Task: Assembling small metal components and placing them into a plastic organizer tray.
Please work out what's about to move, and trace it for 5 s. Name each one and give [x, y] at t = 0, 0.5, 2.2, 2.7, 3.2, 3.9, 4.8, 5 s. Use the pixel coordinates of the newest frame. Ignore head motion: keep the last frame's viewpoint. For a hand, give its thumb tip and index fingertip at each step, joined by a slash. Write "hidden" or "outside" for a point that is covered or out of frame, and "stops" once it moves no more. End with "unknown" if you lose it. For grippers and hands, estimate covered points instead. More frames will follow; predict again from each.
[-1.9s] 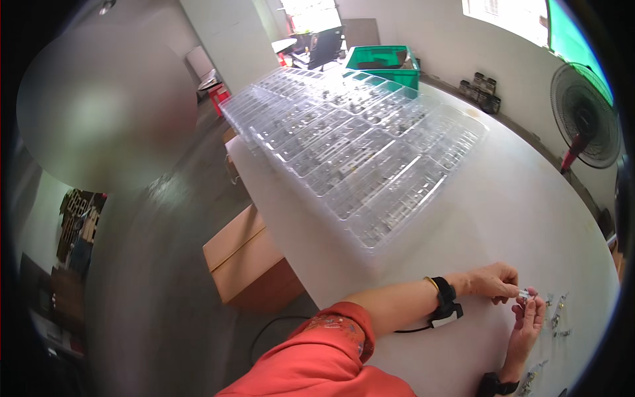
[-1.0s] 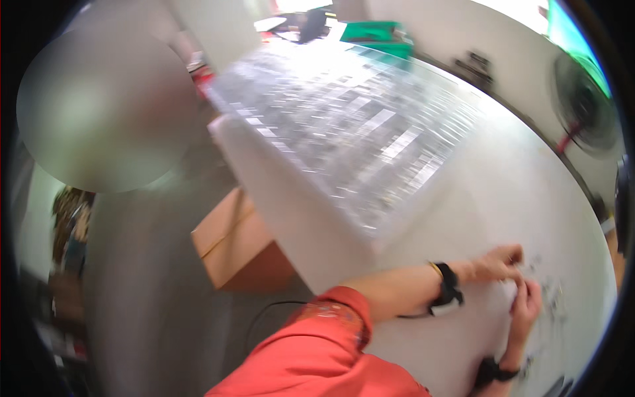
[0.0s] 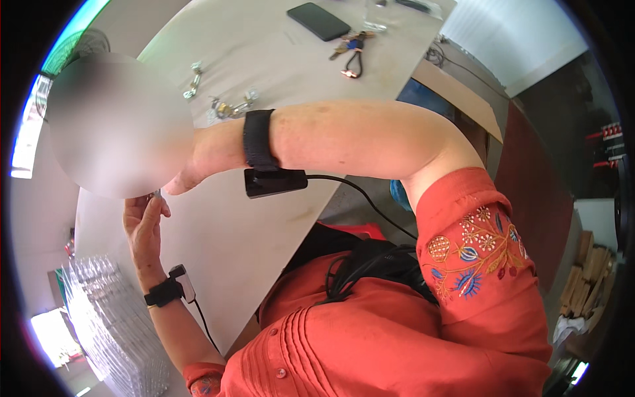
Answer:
small metal hinge bracket: [156, 195] hidden [166, 209] [173, 218] [134, 274] [100, 350] hidden hidden
left hand: [155, 198]/[152, 188] [160, 189]/[159, 178] [163, 217]/[166, 218] [175, 214]/[169, 213] [152, 231]/[146, 232] [107, 356]/[106, 357] [107, 340]/[106, 345] [101, 334]/[102, 339]
right hand: [177, 181]/[179, 179] [173, 193]/[181, 182] [172, 168]/[179, 172] [178, 161]/[185, 162] [180, 155]/[186, 156] [183, 150]/[189, 150] [183, 152]/[189, 152] [182, 158]/[189, 159]

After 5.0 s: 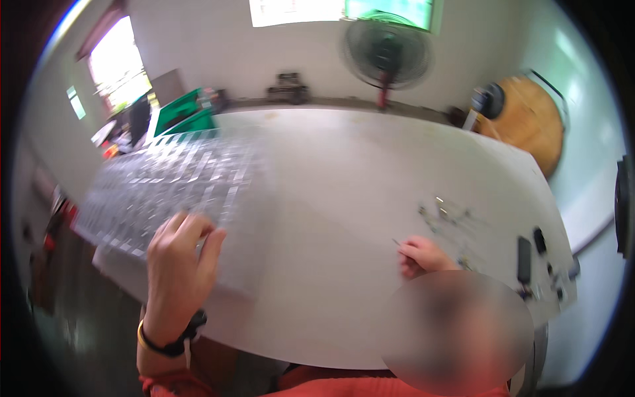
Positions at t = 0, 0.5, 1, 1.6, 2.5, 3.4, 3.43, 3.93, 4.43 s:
small metal hinge bracket: [429, 217] [429, 217] [423, 224] [374, 231] [374, 237] [367, 231] [364, 230] [363, 234] [365, 239]
thin metal pin: [397, 242] [377, 260] [373, 292] [379, 261] [386, 216] [392, 217] [392, 218] [378, 231] [374, 232]
left hand: [217, 234]/[210, 236] [402, 230]/[397, 227] [412, 222]/[421, 216] [367, 236]/[364, 235] [359, 238]/[357, 246] [365, 236]/[367, 234] [364, 234]/[366, 233] [363, 224]/[364, 235] [366, 234]/[365, 241]
right hand: [403, 248]/[402, 253] [385, 264]/[383, 268] [385, 293]/[382, 296] [388, 267]/[382, 271] [390, 224]/[384, 227] [391, 225]/[385, 225] [392, 225]/[386, 226] [384, 236]/[382, 241] [383, 238]/[381, 234]

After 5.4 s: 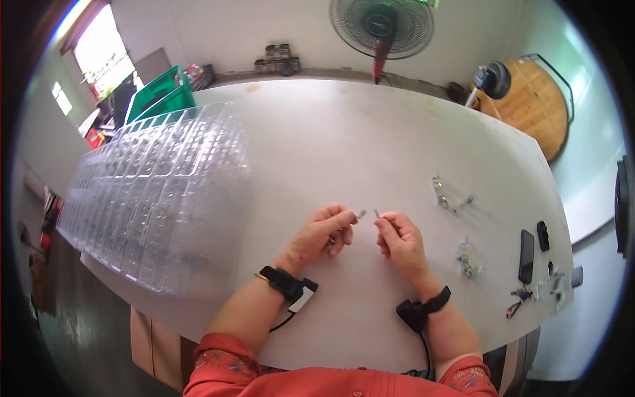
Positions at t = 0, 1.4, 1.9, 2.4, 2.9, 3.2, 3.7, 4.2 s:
small metal hinge bracket: [350, 220] [365, 240] [365, 246] [359, 231] [362, 217] [352, 221] stops
thin metal pin: [377, 214] [370, 228] [382, 220] [369, 230] [393, 211] [385, 218] [370, 221] [370, 223]
left hand: [352, 214]/[355, 227] [362, 233]/[358, 242] [366, 241]/[362, 246] [358, 221]/[358, 232] [354, 218]/[364, 205] [347, 211]/[357, 209] [353, 218]/[354, 225] [355, 220]/[353, 225]
right hand: [383, 219]/[380, 222] [378, 233]/[366, 233] [383, 224]/[378, 227] [374, 236]/[371, 234] [398, 215]/[390, 216] [390, 219]/[382, 220] [376, 226]/[372, 229] [376, 227]/[375, 227]

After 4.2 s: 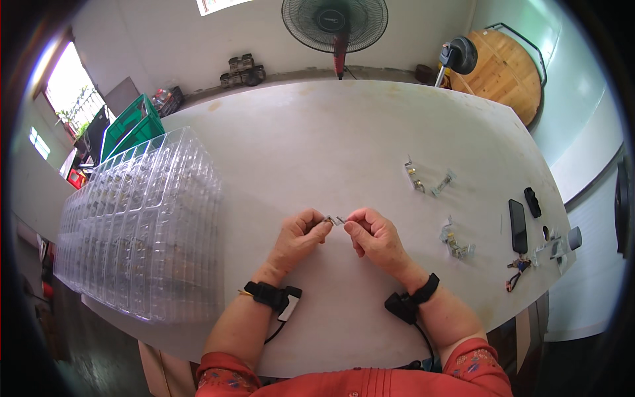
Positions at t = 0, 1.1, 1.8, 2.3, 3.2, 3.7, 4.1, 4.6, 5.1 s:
small metal hinge bracket: [328, 221] [326, 213] [336, 223] [349, 227] [335, 223] [340, 223] [348, 224] [338, 214] [341, 219]
thin metal pin: [341, 220] hidden [347, 219] [354, 214] [361, 211] [355, 215] [364, 206] [352, 212] [347, 221]
left hand: [326, 220]/[326, 225] [323, 212]/[330, 217] [334, 223]/[333, 231] [345, 229]/[340, 231] [338, 225]/[335, 227] [338, 226]/[336, 224] [334, 224]/[338, 223] [334, 223]/[334, 216] [336, 229]/[335, 218]
right hand: [348, 224]/[347, 224] [359, 217]/[357, 217] [354, 223]/[349, 224] [363, 216]/[355, 220] [365, 214]/[356, 217] [359, 219]/[353, 220] [367, 212]/[360, 213] [358, 217]/[356, 220] [351, 227]/[350, 230]

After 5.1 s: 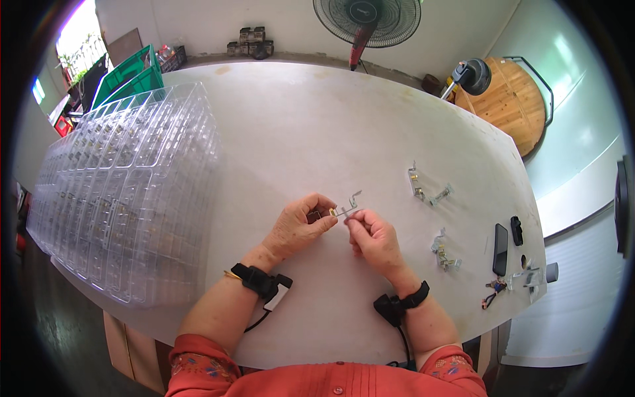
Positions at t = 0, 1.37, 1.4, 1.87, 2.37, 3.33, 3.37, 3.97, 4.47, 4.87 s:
small metal hinge bracket: [340, 210] [327, 199] [326, 198] [330, 197] [222, 124] [146, 123] [146, 122] hidden hidden hidden
thin metal pin: [346, 214] [359, 203] [358, 202] [361, 196] [354, 201] [351, 205] [350, 204] [349, 207] [329, 224] [311, 238]
left hand: [334, 220]/[333, 209] [326, 205]/[315, 199] [326, 205]/[315, 200] [324, 207]/[315, 205] [202, 155]/[197, 154] [147, 121]/[137, 123] [147, 122]/[137, 123] [152, 116]/[143, 117] [420, 232]/[416, 216] [396, 174]/[408, 169]
right hand: [350, 221]/[347, 224] [360, 209]/[359, 211] [360, 208]/[359, 211] [362, 202]/[361, 204] [358, 206]/[356, 209] [355, 209]/[352, 212] [355, 209]/[352, 212] [353, 212]/[348, 215] [333, 235]/[329, 227] [320, 242]/[320, 239]

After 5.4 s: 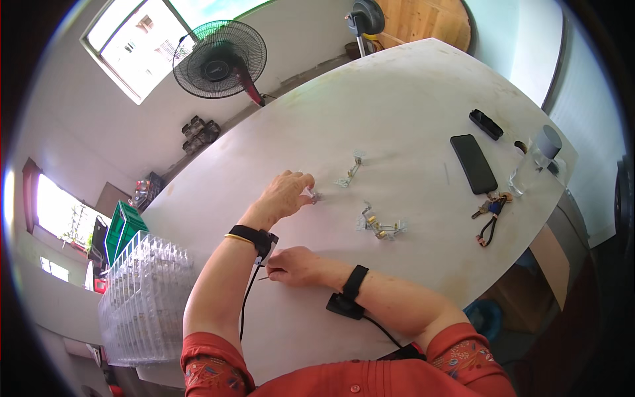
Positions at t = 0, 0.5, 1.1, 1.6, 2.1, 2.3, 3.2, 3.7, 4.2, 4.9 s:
small metal hinge bracket: [311, 193] [287, 212] [287, 210] [265, 228] [270, 242] [264, 241] [273, 245] [280, 252] [264, 242] [269, 244]
thin metal pin: [265, 278] [268, 281] [268, 282] [268, 272] [279, 228] [280, 235] stops
left hand: [308, 200]/[309, 187] [283, 213]/[282, 207] [282, 216]/[277, 211] [264, 234]/[260, 232] [266, 249]/[269, 242] [259, 244]/[263, 242] [269, 249]/[270, 245] [277, 256]/[278, 252] [258, 245]/[262, 244] [264, 247]/[267, 245]
right hand: [273, 274]/[276, 274] [278, 277]/[280, 277] [279, 278]/[281, 278] [277, 273]/[277, 273] [285, 234]/[286, 238] [285, 239]/[287, 243] [280, 244]/[281, 237] [280, 244]/[285, 248] [281, 239]/[285, 244] [284, 239]/[283, 241]

